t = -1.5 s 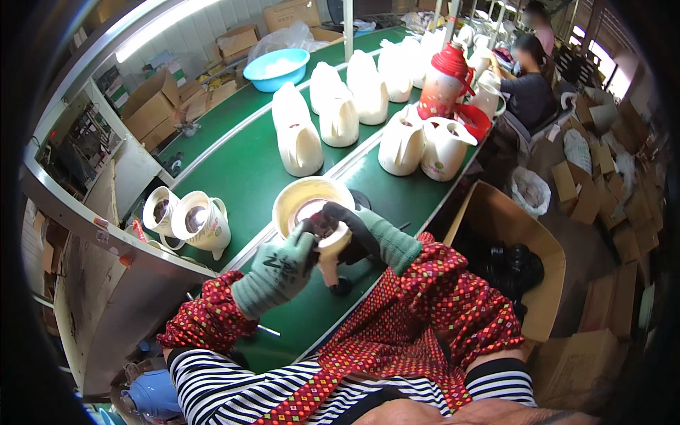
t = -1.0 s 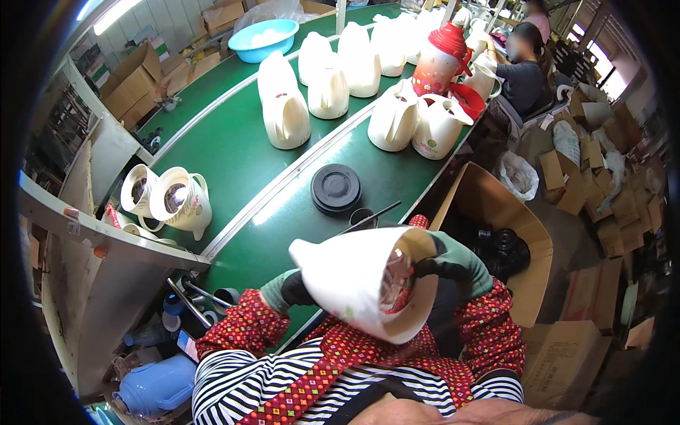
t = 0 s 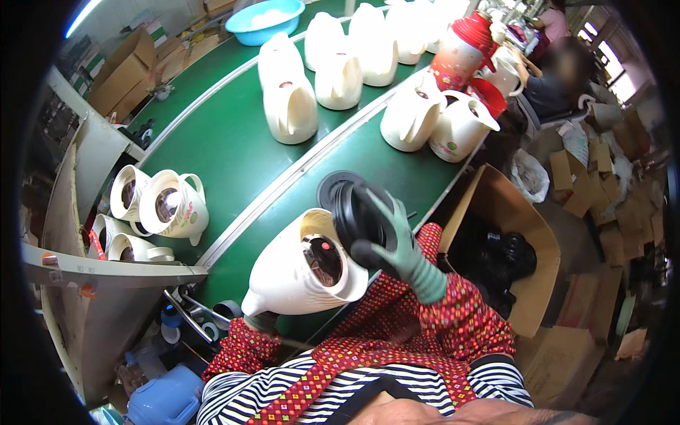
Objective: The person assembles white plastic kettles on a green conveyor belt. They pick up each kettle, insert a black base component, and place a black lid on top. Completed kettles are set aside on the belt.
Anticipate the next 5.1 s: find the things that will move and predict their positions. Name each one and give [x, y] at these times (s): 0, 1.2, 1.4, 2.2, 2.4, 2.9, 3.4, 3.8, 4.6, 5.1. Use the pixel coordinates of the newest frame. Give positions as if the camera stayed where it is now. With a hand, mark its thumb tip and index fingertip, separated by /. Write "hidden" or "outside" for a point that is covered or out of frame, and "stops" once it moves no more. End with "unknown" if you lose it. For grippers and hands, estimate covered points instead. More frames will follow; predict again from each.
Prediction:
white plastic kettle: [305, 268] [433, 331] [436, 329] [429, 317] [418, 324] [411, 371] [417, 314] [452, 334] [463, 335] [401, 363]
round black kettle base: [359, 220] [512, 346] [530, 366] [505, 351] [491, 354] [512, 416] [506, 356] hidden hidden outside
left hand: [303, 267]/[311, 248] [386, 292]/[395, 269] [386, 294]/[389, 264] [384, 274]/[389, 254] [380, 282]/[393, 253] [375, 320]/[399, 290] [368, 278]/[374, 253] [422, 316]/[439, 263] [414, 337]/[443, 288] [345, 284]/[384, 282]
right hand: [351, 250]/[363, 186] [478, 301]/[457, 270] [477, 328]/[491, 278] [457, 310]/[465, 275] [457, 312]/[449, 279] [430, 413]/[425, 401] [463, 336]/[476, 299] [427, 352]/[454, 317] [446, 361]/[480, 307] [420, 410]/[442, 381]

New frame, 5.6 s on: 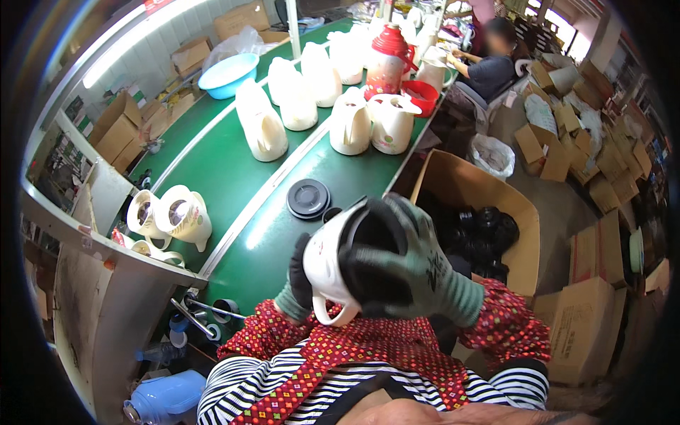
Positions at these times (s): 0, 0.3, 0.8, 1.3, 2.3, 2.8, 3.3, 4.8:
white plastic kettle: [338, 260] [333, 242] [234, 180] [217, 140] [223, 131] stops
white plastic kettle: [184, 216] [184, 216] [184, 216] [184, 216] [224, 208] [336, 232] [289, 253] [343, 240]
round black kettle base: [374, 255] [382, 234] hidden hidden hidden hidden hidden hidden
round black kettle base: [308, 199] [308, 199] [308, 199] [308, 199] [308, 199] [308, 199] [308, 199] [397, 234]
left hand: [305, 236]/[337, 223] [279, 229]/[300, 224] [233, 177]/[200, 155] [225, 123]/[205, 113] [227, 243]/[223, 227] [277, 233]/[258, 197] [292, 263]/[293, 245] [300, 225]/[293, 195]
right hand: [368, 304]/[352, 251] [377, 251]/[382, 209] [340, 242]/[344, 212] [340, 258]/[334, 236] [304, 221]/[311, 185] [378, 220]/[365, 215] [317, 219]/[312, 206] [390, 221]/[373, 209]

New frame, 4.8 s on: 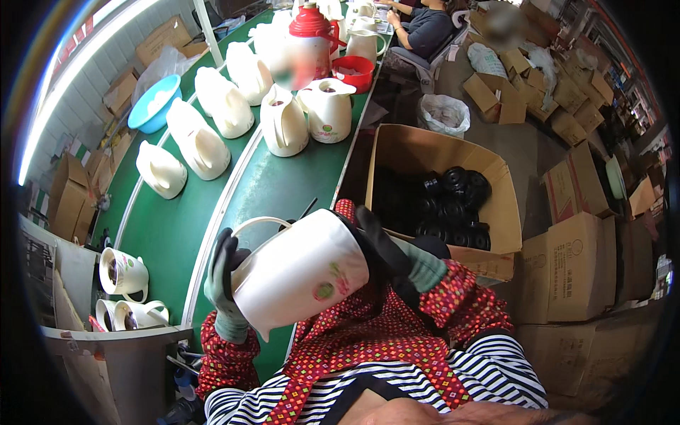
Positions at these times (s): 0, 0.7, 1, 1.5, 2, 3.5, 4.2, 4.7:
white plastic kettle: [300, 272] [323, 280] [327, 275] [308, 312] [324, 272] [343, 271] [388, 287] [394, 249]
round black kettle base: [359, 244] [377, 267] [390, 261] [351, 300] [384, 259] hidden [386, 255] [393, 237]
black socket wrench with rod handle: [295, 221] [295, 221] [295, 221] [295, 221] [295, 221] [295, 221] [289, 236] [388, 209]
left hand: [252, 265]/[234, 237] [260, 249]/[271, 228] [277, 254]/[270, 228] [317, 294]/[324, 273] [295, 262]/[288, 234] [346, 310]/[334, 273] [281, 251]/[282, 229] [372, 219]/[379, 191]
right hand: [348, 233]/[327, 221] [376, 284]/[371, 218] [369, 247]/[353, 218] [376, 354]/[325, 302] [373, 252]/[365, 220] [390, 284]/[395, 237] [388, 272]/[383, 252] [380, 207]/[374, 201]

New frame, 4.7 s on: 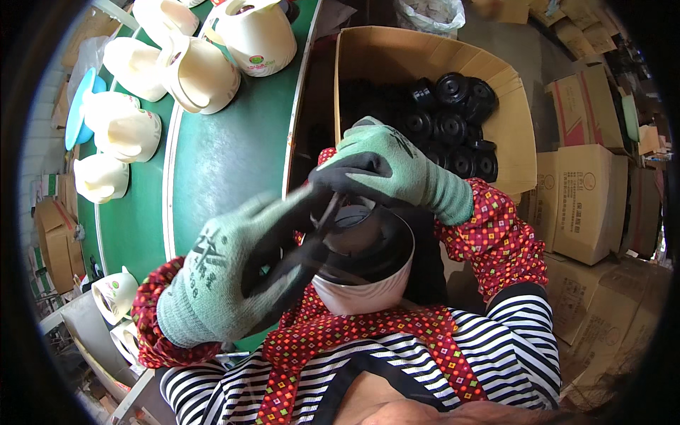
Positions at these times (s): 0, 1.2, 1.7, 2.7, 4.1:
white plastic kettle: [361, 271] [347, 275] [360, 276] [130, 183] [125, 173]
round black kettle base: [361, 242] [336, 249] [360, 241] hidden hidden
black socket wrench with rod handle: [342, 216] [350, 210] [241, 209] [229, 217] [229, 217]
left hand: [311, 260]/[320, 187] [338, 174]/[341, 159] [235, 228]/[229, 230] [122, 211]/[119, 203] [358, 155]/[345, 128]
right hand: [335, 193]/[326, 179] [348, 255]/[361, 199] [371, 265]/[380, 233] [347, 203]/[333, 200] [369, 155]/[374, 157]

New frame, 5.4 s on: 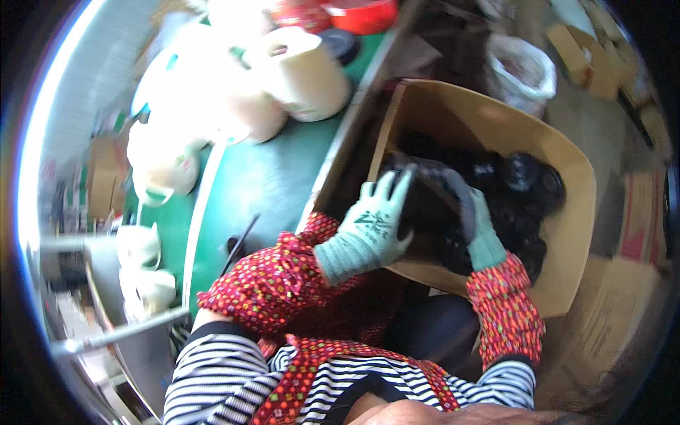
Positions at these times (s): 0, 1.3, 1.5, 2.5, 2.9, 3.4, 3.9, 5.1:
white plastic kettle: [138, 246] [138, 246] [141, 242] [231, 346] [229, 336] [217, 309] [206, 327] [254, 407]
stack of black kettle bases: [427, 200] [258, 186] [241, 195] stops
round black kettle base: hidden [230, 192] [211, 203] [185, 228] [185, 228] [210, 200] [181, 343] [323, 424]
left hand: [405, 231]/[404, 169] [170, 223]/[145, 223] [151, 236]/[142, 235] [193, 313]/[172, 286] [243, 328]/[254, 304] [215, 311]/[222, 294] [231, 312]/[239, 296] [212, 374]/[199, 367]
right hand: [447, 178]/[434, 183] [236, 228]/[221, 192] [221, 246]/[207, 212] [272, 362]/[274, 313] [231, 334]/[235, 300] [222, 220]/[213, 178] [219, 352]/[204, 289] [310, 385]/[285, 338]

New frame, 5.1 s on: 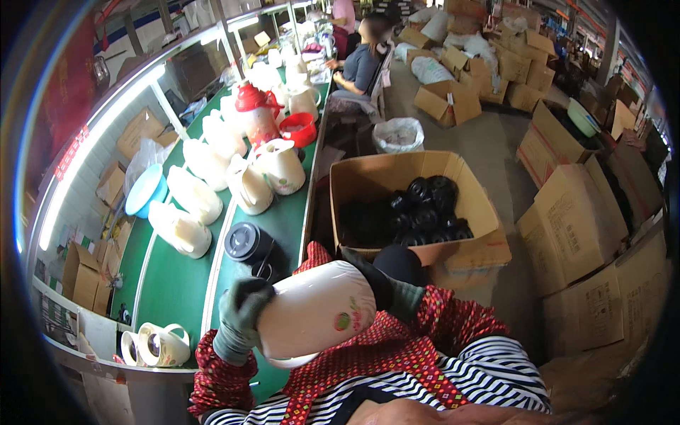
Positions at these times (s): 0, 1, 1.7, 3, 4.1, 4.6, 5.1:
white plastic kettle: [316, 310] [298, 336] [301, 298] [306, 280] [318, 237] stops
black socket wrench with rod handle: [263, 272] [263, 272] [263, 272] [263, 272] [295, 237] [329, 226] [322, 234]
round black kettle base: [370, 285] [332, 323] [342, 287] hidden [323, 232] [314, 227] [314, 227]
left hand: [272, 304]/[264, 288] [293, 293]/[315, 276] [270, 282]/[263, 266] [319, 322]/[318, 296] [281, 262]/[281, 244] [386, 246]/[389, 236] [385, 229]/[384, 218]
right hand: [345, 258]/[318, 259] [360, 359]/[305, 322] [342, 277]/[330, 263] [338, 235]/[334, 232] [333, 247]/[318, 224] [319, 238]/[316, 241] [321, 246]/[310, 249]

